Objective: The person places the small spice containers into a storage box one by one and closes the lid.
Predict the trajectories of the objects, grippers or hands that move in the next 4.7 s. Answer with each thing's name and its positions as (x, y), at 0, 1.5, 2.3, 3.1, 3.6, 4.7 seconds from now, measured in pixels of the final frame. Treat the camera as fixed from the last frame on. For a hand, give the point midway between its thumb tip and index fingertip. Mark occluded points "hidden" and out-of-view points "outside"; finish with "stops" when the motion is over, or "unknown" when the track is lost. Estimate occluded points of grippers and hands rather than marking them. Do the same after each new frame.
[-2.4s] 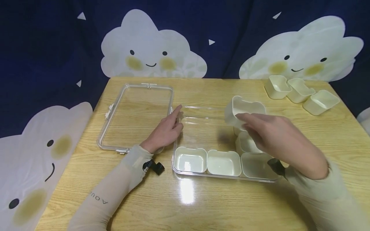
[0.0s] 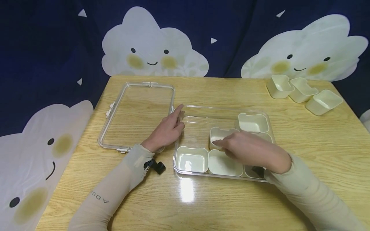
right hand: (221, 150) (227, 153) (228, 154) (227, 153) (224, 157) (229, 141)

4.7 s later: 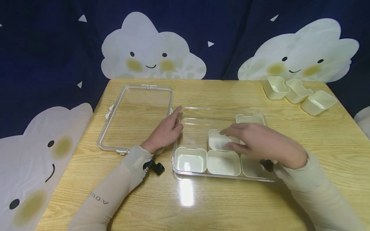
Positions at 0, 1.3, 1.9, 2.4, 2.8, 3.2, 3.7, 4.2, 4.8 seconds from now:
small cream spice container: (276, 88) (276, 88) (276, 88) (276, 88) (271, 85) (265, 86) (266, 89) (263, 86) (249, 84)
right hand: (226, 141) (265, 99) (267, 95) (269, 84) (270, 81) (268, 86) (267, 92) (265, 87) (253, 88)

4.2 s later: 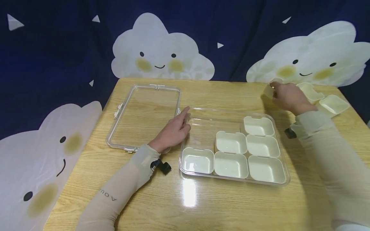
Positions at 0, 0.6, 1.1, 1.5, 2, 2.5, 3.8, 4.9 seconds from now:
small cream spice container: (274, 88) (261, 86) (257, 84) (249, 89) (240, 100) (234, 110) (229, 120) (229, 122)
right hand: (274, 90) (263, 90) (257, 91) (247, 97) (237, 108) (231, 119) (229, 130) (230, 135)

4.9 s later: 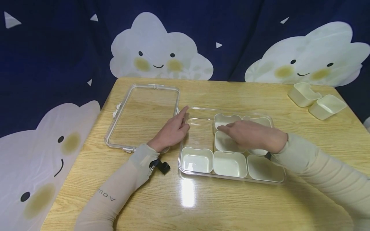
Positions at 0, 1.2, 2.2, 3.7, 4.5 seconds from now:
small cream spice container: (304, 94) (304, 94) (304, 94) (298, 93) (296, 93)
right hand: (229, 134) (230, 125) (263, 100) (297, 91) (298, 93)

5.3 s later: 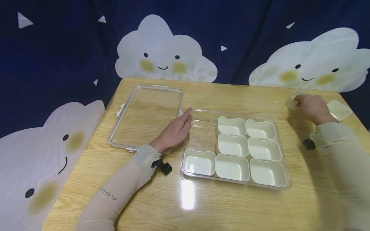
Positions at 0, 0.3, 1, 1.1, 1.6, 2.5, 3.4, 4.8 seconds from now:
small cream spice container: (294, 101) (290, 102) (282, 104) (281, 102) (274, 97) (256, 96) (230, 111) (205, 134)
right hand: (299, 103) (294, 104) (285, 104) (284, 104) (276, 100) (254, 103) (229, 122) (209, 146)

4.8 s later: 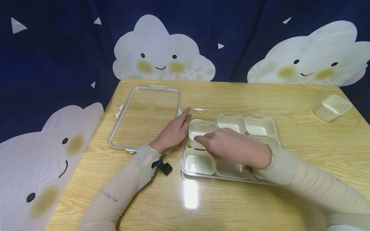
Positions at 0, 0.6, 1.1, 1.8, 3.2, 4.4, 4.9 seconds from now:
right hand: (208, 145) (208, 149) (209, 154) (206, 154) (202, 151) stops

